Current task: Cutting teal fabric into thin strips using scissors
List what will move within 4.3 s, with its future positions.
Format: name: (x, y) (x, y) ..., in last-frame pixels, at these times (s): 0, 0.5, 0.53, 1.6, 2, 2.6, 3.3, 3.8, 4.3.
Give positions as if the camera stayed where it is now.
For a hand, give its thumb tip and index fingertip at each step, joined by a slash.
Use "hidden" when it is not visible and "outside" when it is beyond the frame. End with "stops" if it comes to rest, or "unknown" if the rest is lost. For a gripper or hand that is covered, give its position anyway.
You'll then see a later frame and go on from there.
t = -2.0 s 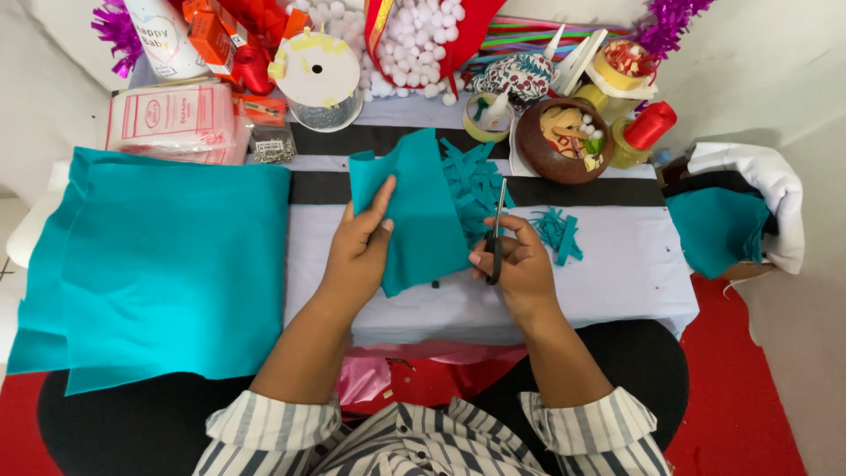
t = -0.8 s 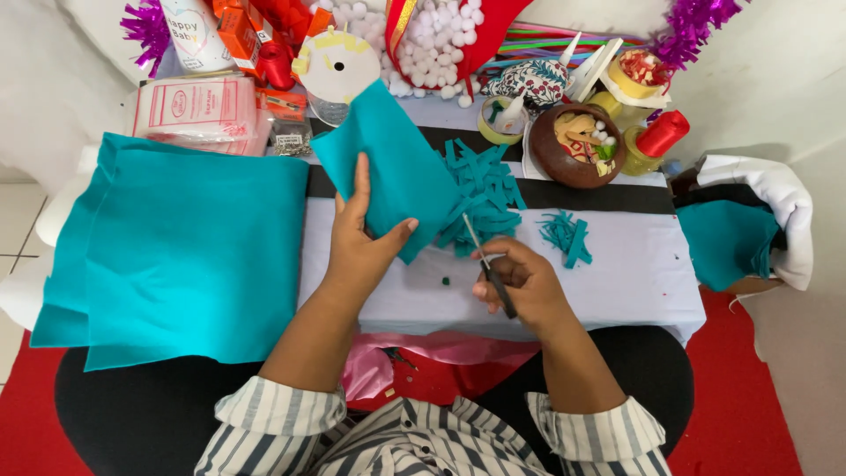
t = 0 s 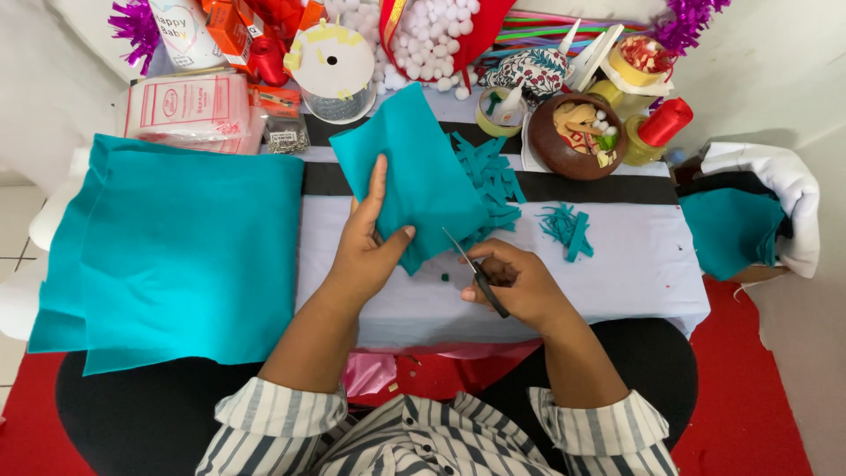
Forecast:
teal felt sheet piece: (410, 175) (405, 168) (404, 168) (401, 169) (421, 179) (424, 180) (431, 190) (429, 188) (409, 185)
left hand: (404, 228)/(377, 157) (399, 224)/(369, 156) (400, 224)/(369, 157) (396, 222)/(365, 151) (410, 236)/(387, 161) (412, 236)/(389, 161) (423, 242)/(405, 167) (421, 242)/(399, 167) (420, 227)/(387, 161)

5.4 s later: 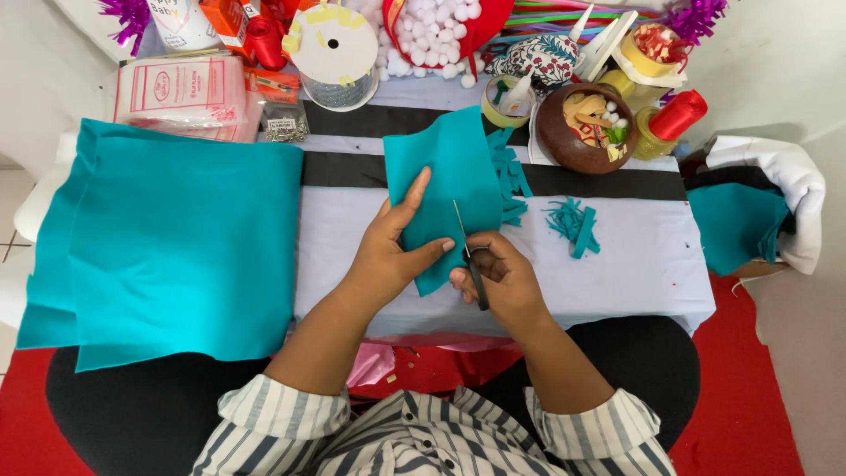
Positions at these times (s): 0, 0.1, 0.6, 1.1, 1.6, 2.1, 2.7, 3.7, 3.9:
black-handled scissors: (469, 257) (467, 257) (465, 252) (474, 249) (473, 247) (477, 235) (484, 227) (495, 220) (535, 217)
teal felt sheet piece: (443, 192) (442, 189) (437, 187) (453, 203) (452, 202) (454, 216) (453, 226) (454, 234) (424, 215)
left hand: (447, 243)/(424, 169) (446, 242)/(424, 169) (446, 240)/(421, 166) (451, 254)/(442, 181) (450, 251)/(442, 178) (461, 262)/(456, 186) (460, 276)/(449, 186) (461, 278)/(453, 187) (430, 245)/(426, 167)
right hand: (450, 275)/(459, 245) (451, 272)/(459, 245) (447, 272)/(456, 245) (454, 264)/(465, 238) (454, 265)/(467, 237) (455, 249)/(469, 222) (464, 239)/(475, 217) (476, 235)/(492, 208) (511, 226)/(532, 200)

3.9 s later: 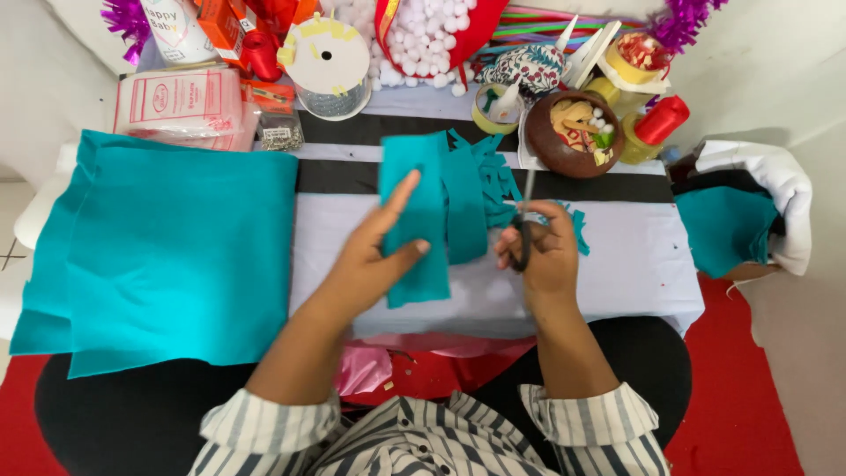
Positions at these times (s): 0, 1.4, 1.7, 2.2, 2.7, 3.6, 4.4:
black-handled scissors: (525, 219) (438, 285) (467, 257) (469, 250) (466, 256) (458, 261) (459, 255)
teal felt sheet piece: (415, 218) (266, 204) stops
narrow teal felt band: (464, 205) (435, 237) (415, 229) (416, 219) stops
left hand: (422, 247)/(416, 172) (427, 247)/(434, 192) (408, 229)/(423, 180) (423, 221)/(422, 185) (432, 229)/(427, 187) (428, 230)/(420, 183) (429, 228)/(420, 180)
right hand: (502, 228)/(521, 203) (426, 316)/(431, 272) (450, 280)/(462, 239) (452, 269)/(463, 234) (452, 274)/(460, 240) (447, 285)/(454, 247) (448, 276)/(453, 245)

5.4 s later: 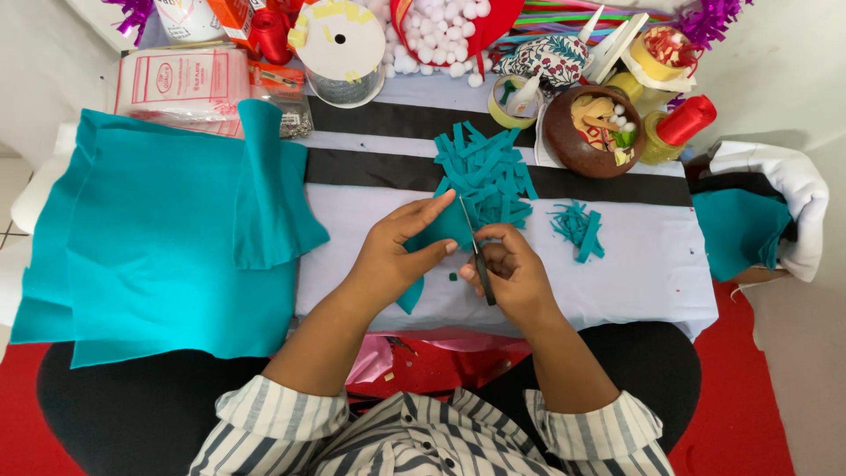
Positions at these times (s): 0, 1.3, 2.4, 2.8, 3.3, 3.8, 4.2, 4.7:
black-handled scissors: (477, 253) (482, 246) (514, 246) (515, 241) (510, 243) (473, 250) (493, 242) (468, 264)
narrow teal felt band: (436, 234) (433, 239) (461, 253) (464, 245) (452, 237) (418, 210) (440, 230) (430, 213)
left hand: (455, 245)/(453, 193) (441, 231)/(449, 223) (465, 255)/(462, 191) (455, 240)/(480, 210) (434, 230)/(456, 225) (419, 218)/(427, 192) (430, 230)/(448, 218) (441, 225)/(435, 195)
right hand: (461, 269)/(474, 237) (463, 260)/(476, 232) (480, 259)/(512, 230) (483, 257)/(515, 227) (478, 259)/(507, 226) (456, 271)/(469, 237) (472, 254)/(484, 229) (452, 287)/(462, 251)

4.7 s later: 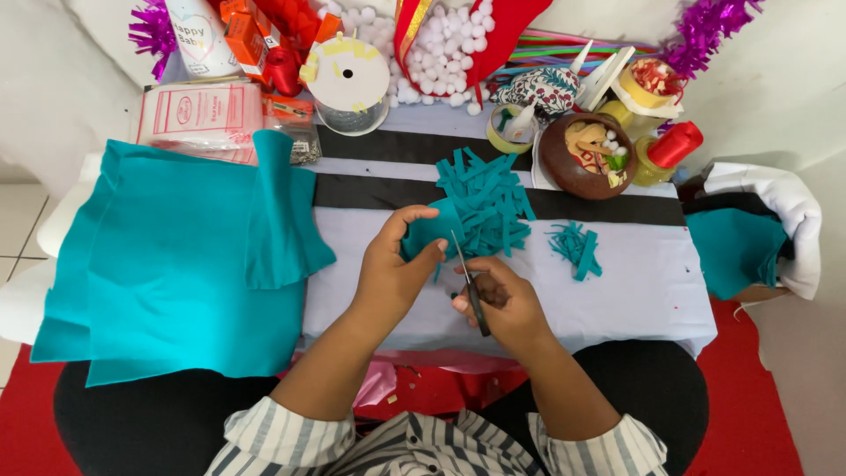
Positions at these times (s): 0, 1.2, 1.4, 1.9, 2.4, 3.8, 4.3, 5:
black-handled scissors: (469, 282) (468, 275) (471, 276) (478, 273) (487, 265) (511, 255) (475, 275) (477, 275)
narrow teal felt band: (431, 231) (433, 233) (437, 241) (453, 251) (437, 231) (453, 243) (436, 220) (436, 221)
left hand: (442, 243)/(436, 215) (446, 246)/(441, 216) (450, 253)/(447, 223) (459, 262)/(460, 232) (426, 239)/(442, 206) (453, 249)/(456, 222) (438, 235)/(428, 197) (441, 237)/(428, 199)
right hand: (453, 304)/(463, 269) (452, 296)/(460, 267) (455, 298)/(464, 265) (461, 291)/(482, 242) (467, 278)/(490, 229) (480, 266)/(506, 238) (454, 290)/(461, 262) (457, 291)/(465, 260)

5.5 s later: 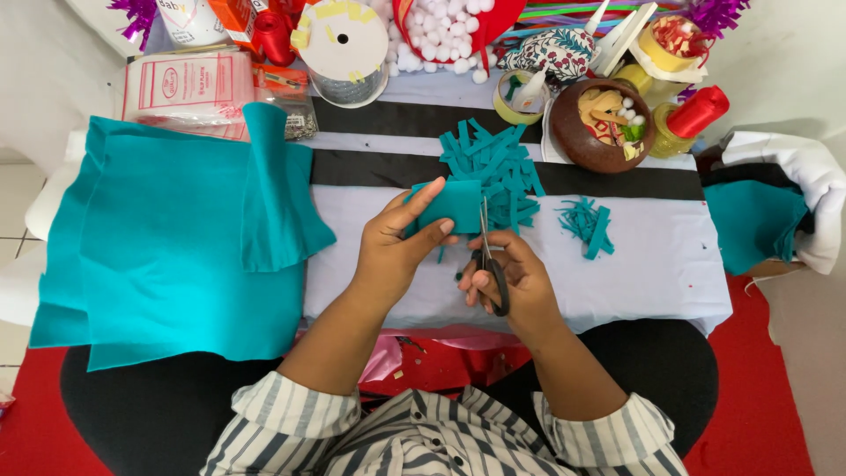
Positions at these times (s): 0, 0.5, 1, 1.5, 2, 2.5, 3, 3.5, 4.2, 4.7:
black-handled scissors: (488, 258) (486, 255) (485, 251) (483, 248) (493, 246) (493, 242) (575, 213) (474, 261) (472, 255) (471, 252)
narrow teal felt band: (448, 208) (450, 208) (449, 205) (447, 205) (459, 216) (456, 213) (444, 202) (434, 196) (442, 199) (441, 198)
left hand: (450, 224)/(438, 182) (452, 227)/(440, 184) (451, 224)/(440, 181) (451, 223)/(440, 181) (461, 235)/(455, 193) (457, 232)/(453, 190) (448, 219)/(440, 180) (441, 214)/(426, 174) (449, 218)/(436, 177) (448, 217)/(436, 175)
right hand: (471, 274)/(472, 244) (470, 268)/(469, 243) (465, 268)/(470, 241) (461, 268)/(470, 241) (471, 262)/(496, 204) (472, 259)/(492, 206) (549, 218)/(584, 177) (455, 285)/(474, 249) (452, 272)/(470, 247) (450, 271)/(468, 247)

